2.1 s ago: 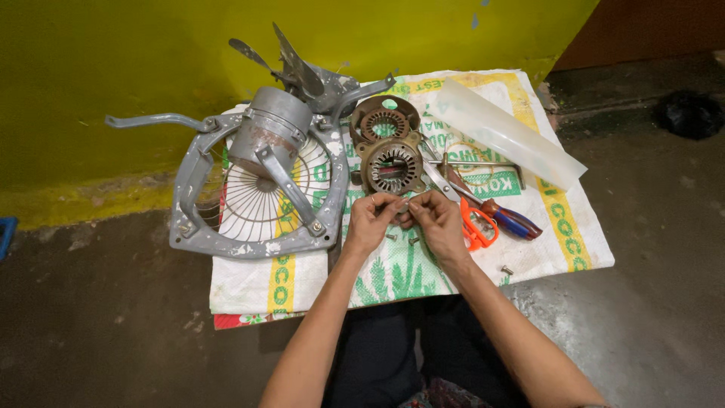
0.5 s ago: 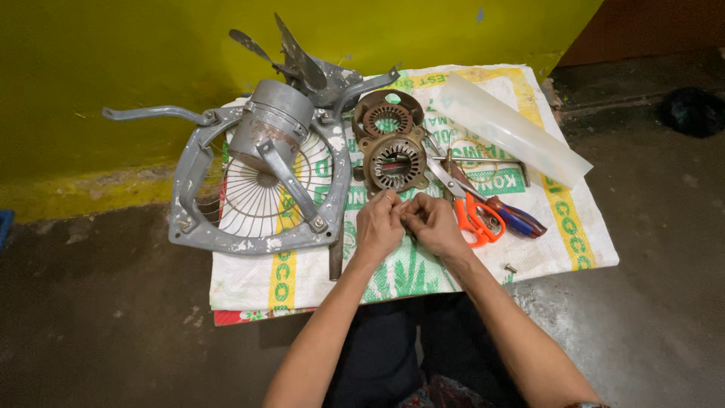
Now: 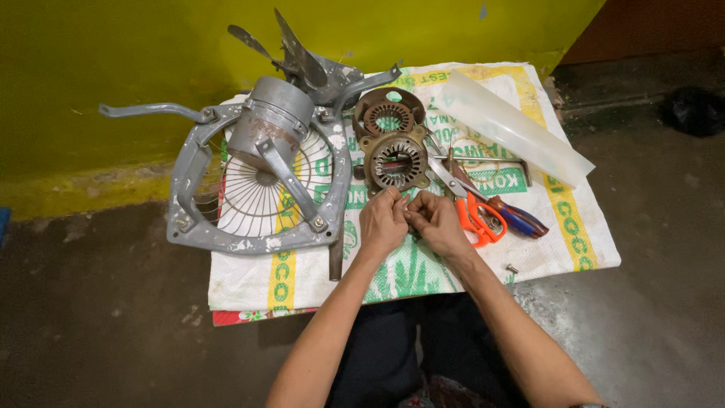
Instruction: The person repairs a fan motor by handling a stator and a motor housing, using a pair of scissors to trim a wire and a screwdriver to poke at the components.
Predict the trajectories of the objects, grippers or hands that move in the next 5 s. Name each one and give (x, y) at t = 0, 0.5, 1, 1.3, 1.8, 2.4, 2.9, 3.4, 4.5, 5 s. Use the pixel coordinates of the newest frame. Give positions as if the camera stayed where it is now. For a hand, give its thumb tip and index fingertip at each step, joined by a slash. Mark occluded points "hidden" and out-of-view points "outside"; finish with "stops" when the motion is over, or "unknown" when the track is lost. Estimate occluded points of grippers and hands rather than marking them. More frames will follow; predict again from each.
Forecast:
brass-colored screwdriver: hidden hidden (445, 192) (446, 191) (445, 199) (461, 189) (449, 195) (446, 184) stops
left hand: (402, 199)/(398, 204) (399, 195)/(401, 193) (399, 200)/(399, 200) (401, 201)/(397, 202) (391, 205)/(394, 200) (414, 205)/(420, 192) (399, 207)/(399, 202) (410, 228)/(406, 220) (412, 230)/(409, 214) (412, 230)/(411, 210)
right hand: (407, 213)/(411, 215) (407, 206)/(412, 212) (450, 154)/(466, 155) (446, 153)/(457, 153) (455, 164)/(450, 143) (444, 188)/(440, 176) (433, 193)/(421, 198) (422, 199)/(422, 197) stops

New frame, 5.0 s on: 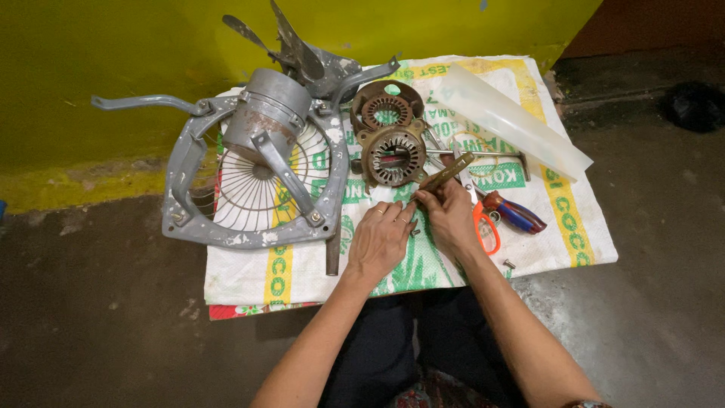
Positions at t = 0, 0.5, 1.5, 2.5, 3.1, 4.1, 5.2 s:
brass-colored screwdriver: (444, 176) (440, 176) (437, 176) (435, 172) (433, 170) (447, 186) (449, 194)
left hand: (411, 225)/(410, 205) (411, 225)/(407, 215) (412, 226)/(407, 217) (412, 225)/(406, 219) (412, 225)/(405, 218) (401, 213)/(405, 190) (407, 210)/(406, 197)

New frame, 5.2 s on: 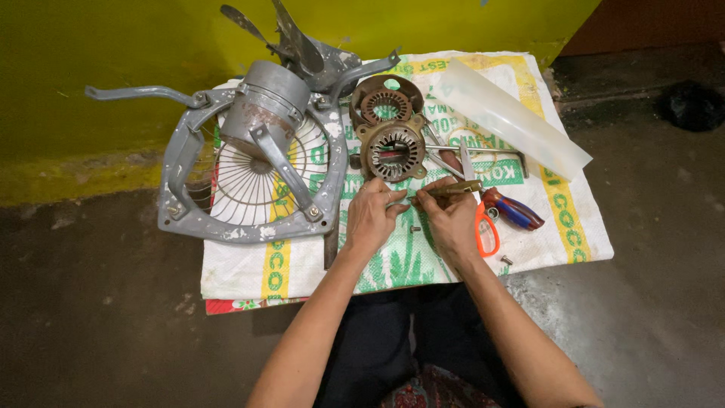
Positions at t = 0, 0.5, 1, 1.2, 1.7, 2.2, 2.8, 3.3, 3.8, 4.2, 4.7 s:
small translucent plastic insulation strip: (408, 201) (408, 201) (409, 202) (409, 202) (409, 202) (407, 203) (406, 203) (407, 203) (406, 204) (401, 198) (400, 188)
brass-colored screwdriver: (447, 190) (446, 193) (444, 198) (445, 199) (448, 200) (445, 201) (444, 201) (443, 202) (442, 202) (450, 185) (435, 163)
left hand: (405, 206)/(405, 193) (403, 207)/(404, 194) (403, 207)/(404, 194) (404, 209)/(406, 195) (405, 211)/(405, 195) (405, 211)/(404, 195) (402, 207)/(404, 195) (399, 207)/(404, 195) (400, 207)/(404, 196) (395, 216)/(399, 210) (394, 186)/(396, 186)

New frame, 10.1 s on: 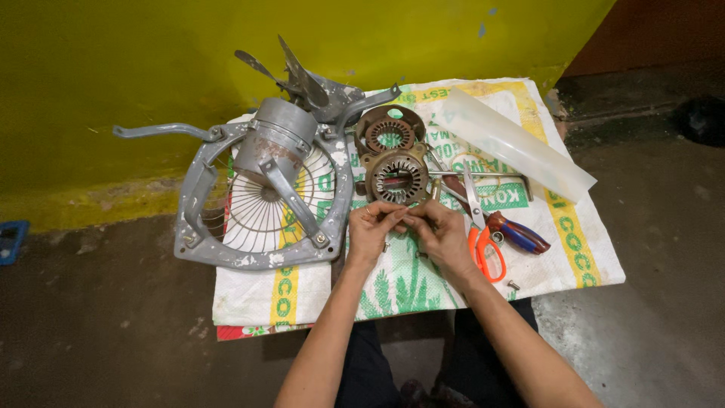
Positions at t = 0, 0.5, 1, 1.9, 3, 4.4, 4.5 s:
left hand: (402, 213)/(403, 207) (404, 211)/(405, 208) (386, 181)/(366, 158) (395, 187)/(372, 166) (397, 191)/(380, 173) stops
right hand: (409, 219)/(408, 217) (411, 218)/(409, 217) (417, 201)/(420, 198) (421, 210)/(422, 206) (421, 226)/(419, 216) (423, 212)/(419, 209) (421, 212)/(420, 209)

